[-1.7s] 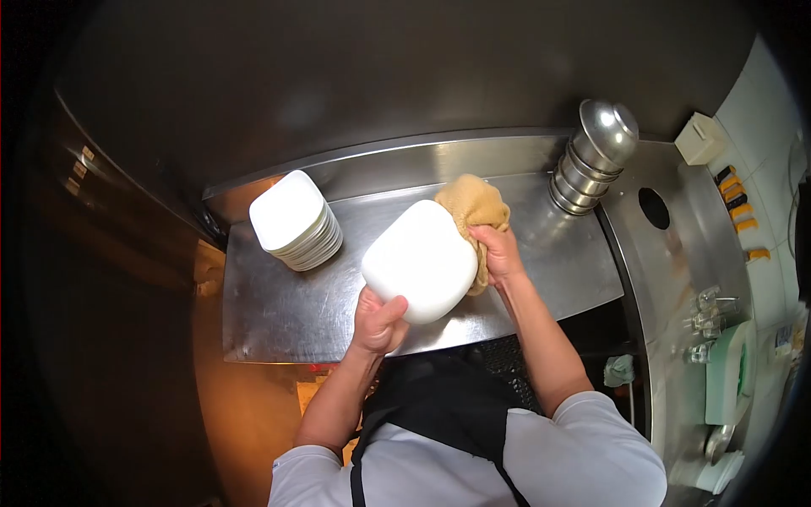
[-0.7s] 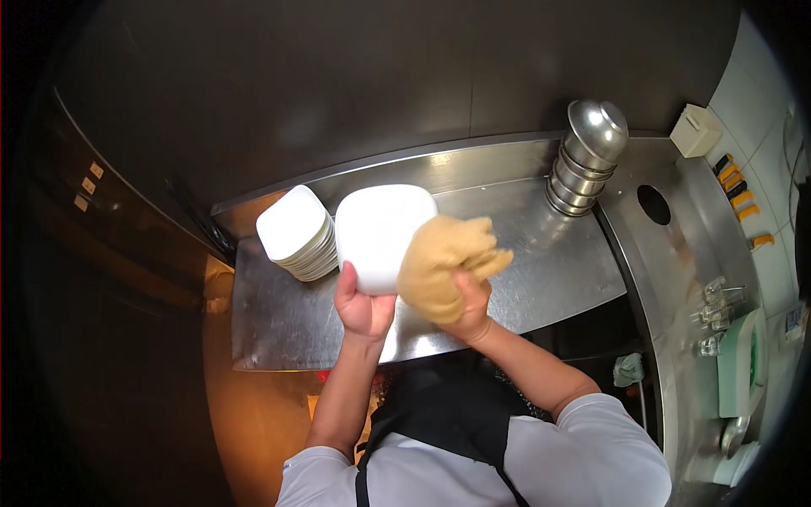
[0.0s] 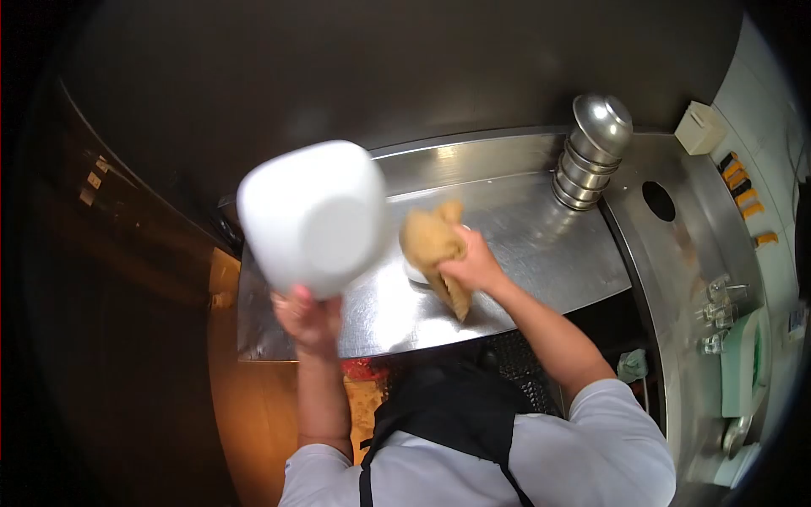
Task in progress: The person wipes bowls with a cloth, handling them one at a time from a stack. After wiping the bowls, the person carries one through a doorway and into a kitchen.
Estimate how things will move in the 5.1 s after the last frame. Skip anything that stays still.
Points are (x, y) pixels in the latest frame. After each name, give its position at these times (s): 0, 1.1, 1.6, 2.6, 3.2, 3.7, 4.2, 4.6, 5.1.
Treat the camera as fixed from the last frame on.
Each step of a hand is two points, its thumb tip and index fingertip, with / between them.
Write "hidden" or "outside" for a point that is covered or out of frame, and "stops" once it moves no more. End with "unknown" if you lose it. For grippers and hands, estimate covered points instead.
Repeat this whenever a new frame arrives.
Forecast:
tan cloth: (435, 251) (489, 230) (447, 234) (430, 252) (511, 226) (451, 245) (460, 196) (450, 250) (477, 225)
white square bowl: (314, 218) (297, 210) (297, 210) (297, 210) (297, 210) (297, 210) (297, 210) (297, 210) hidden
white square bowl: (421, 264) (421, 264) (427, 262) (430, 244) (437, 240) (423, 230) (414, 256) (383, 231) (287, 207)
left hand: (302, 288)/(297, 242) (343, 250)/(320, 212) (444, 287)/(397, 246) (440, 282)/(399, 248) (448, 273)/(453, 258) (438, 277)/(438, 260) (396, 271)/(403, 245) (367, 242)/(374, 223) (324, 223)/(311, 210)
right hand: (438, 255)/(433, 232) (473, 247)/(480, 218) (426, 266)/(425, 235) (420, 240)/(413, 237) (493, 254)/(503, 224) (428, 271)/(428, 239) (457, 211)/(450, 196) (424, 278)/(432, 248) (404, 248)/(415, 223)

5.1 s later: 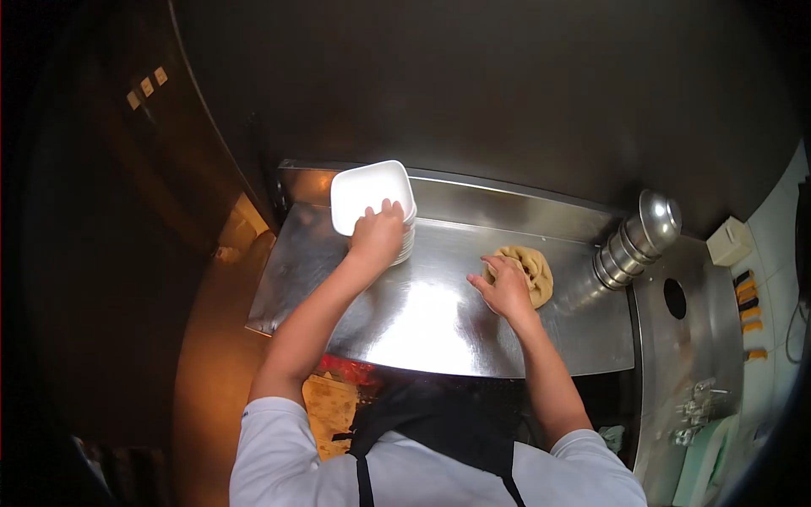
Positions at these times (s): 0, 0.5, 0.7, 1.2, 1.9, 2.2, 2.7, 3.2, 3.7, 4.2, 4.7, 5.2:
white square bowl: (371, 198) (361, 196) (377, 206) (381, 260) (235, 365) (164, 363) (149, 262) (163, 167) (195, 110) (236, 79) (248, 57) (242, 58)
stack of white square bowls: (379, 221) (379, 221) (382, 221) (387, 271) (259, 371) (186, 367) (161, 272) (168, 175) (200, 116) (239, 85) (251, 62) (244, 62)
left hand: (403, 227)/(393, 210) (335, 193)/(313, 177) (323, 209)/(347, 205) (334, 277)/(344, 267) (204, 365)/(210, 348) (143, 368)/(156, 357) (140, 282)/(156, 277) (153, 194)/(166, 194) (186, 130)/(196, 133) (222, 89)/(232, 92) (237, 62)/(244, 64) (231, 61)/(234, 65)
right hand: (473, 277)/(487, 258) (452, 253)/(447, 253) (439, 203)/(420, 214) (415, 231)/(395, 246) (287, 331)/(283, 348) (205, 328)/(209, 344) (165, 239)/(168, 248) (173, 143)/(175, 153) (203, 94)/(208, 101) (254, 70)/(252, 79) (259, 56)/(256, 64) (253, 56)/(250, 65)

